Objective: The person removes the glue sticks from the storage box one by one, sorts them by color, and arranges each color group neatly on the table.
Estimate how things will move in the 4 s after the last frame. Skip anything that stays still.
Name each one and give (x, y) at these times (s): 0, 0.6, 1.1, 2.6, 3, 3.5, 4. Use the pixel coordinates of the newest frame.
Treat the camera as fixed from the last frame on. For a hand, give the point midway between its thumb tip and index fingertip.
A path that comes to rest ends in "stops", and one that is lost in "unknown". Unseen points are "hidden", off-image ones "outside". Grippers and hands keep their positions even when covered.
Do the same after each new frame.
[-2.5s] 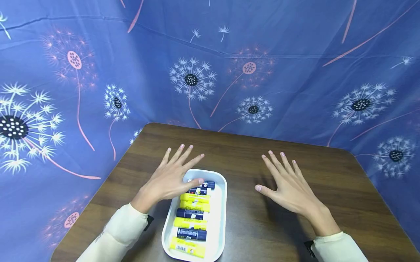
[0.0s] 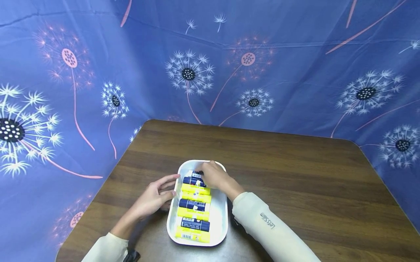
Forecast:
dark blue glue stick: (198, 175) (201, 167) (247, 161) (250, 170) (249, 166) stops
dark blue glue stick: (195, 182) (195, 182) (195, 182) (195, 182) (195, 182) (201, 167) (200, 168)
left hand: (181, 186) (181, 186) (185, 181) (187, 174) stops
right hand: (200, 175) (205, 166) (253, 159) (245, 150) (209, 164) (204, 166) (202, 170)

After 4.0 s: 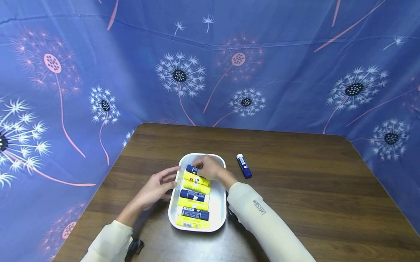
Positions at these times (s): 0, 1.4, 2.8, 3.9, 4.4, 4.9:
dark blue glue stick: (194, 170) (256, 164) stops
yellow glue stick: (196, 179) (196, 179) (196, 179) (196, 179) (194, 179) (200, 168)
right hand: (197, 171) (260, 160) (256, 148) (197, 174) (197, 180) (202, 166)

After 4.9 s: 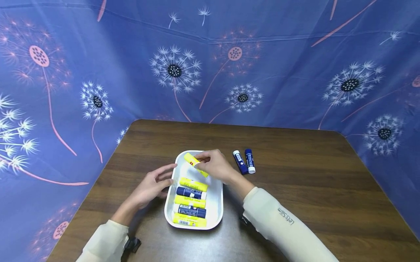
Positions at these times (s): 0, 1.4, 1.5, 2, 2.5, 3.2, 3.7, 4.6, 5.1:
yellow glue stick: (196, 164) (241, 196) (240, 197) (240, 199) (229, 201) stops
yellow glue stick: (194, 184) (194, 184) (194, 184) (194, 184) (194, 184) (194, 184) (194, 184) (194, 187) (206, 175)
right hand: (198, 163) (247, 194) (246, 194) (245, 195) (251, 174) (203, 167) (191, 180) (192, 187) (205, 171)

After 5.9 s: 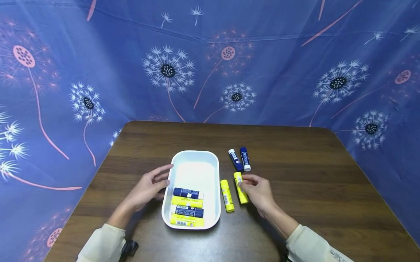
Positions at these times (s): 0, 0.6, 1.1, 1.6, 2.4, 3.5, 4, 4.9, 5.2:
dark blue glue stick: (188, 194) (188, 194) (188, 194) (188, 194) (188, 194) (185, 193) (184, 190) (248, 181) (252, 185)
right hand: (244, 182) (244, 185) (244, 186) (250, 175) (197, 180) (187, 196) (187, 192) (251, 177) (256, 183)

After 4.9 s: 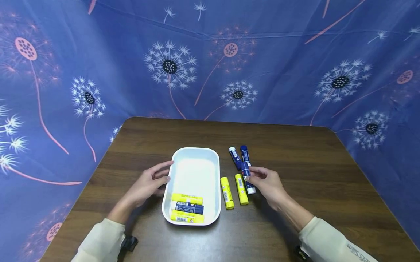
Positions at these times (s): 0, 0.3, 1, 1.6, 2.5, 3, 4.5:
dark blue glue stick: (248, 178) (252, 183) (253, 190) (262, 172) (260, 158) stops
right hand: (251, 175) (257, 181) (258, 187) (267, 170) (264, 155) (270, 151) (185, 197)

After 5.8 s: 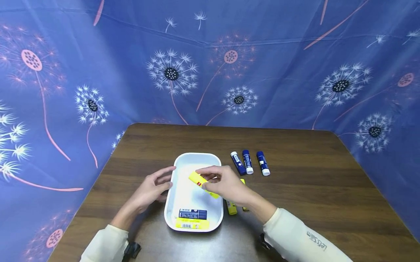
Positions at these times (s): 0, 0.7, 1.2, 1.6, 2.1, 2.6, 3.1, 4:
yellow glue stick: (203, 184) (257, 191) (262, 197) (260, 197) (261, 198) (257, 199) (251, 195) (251, 195)
right hand: (203, 181) (262, 185) (266, 192) (264, 192) (264, 193) (266, 190) (243, 169) (190, 205)

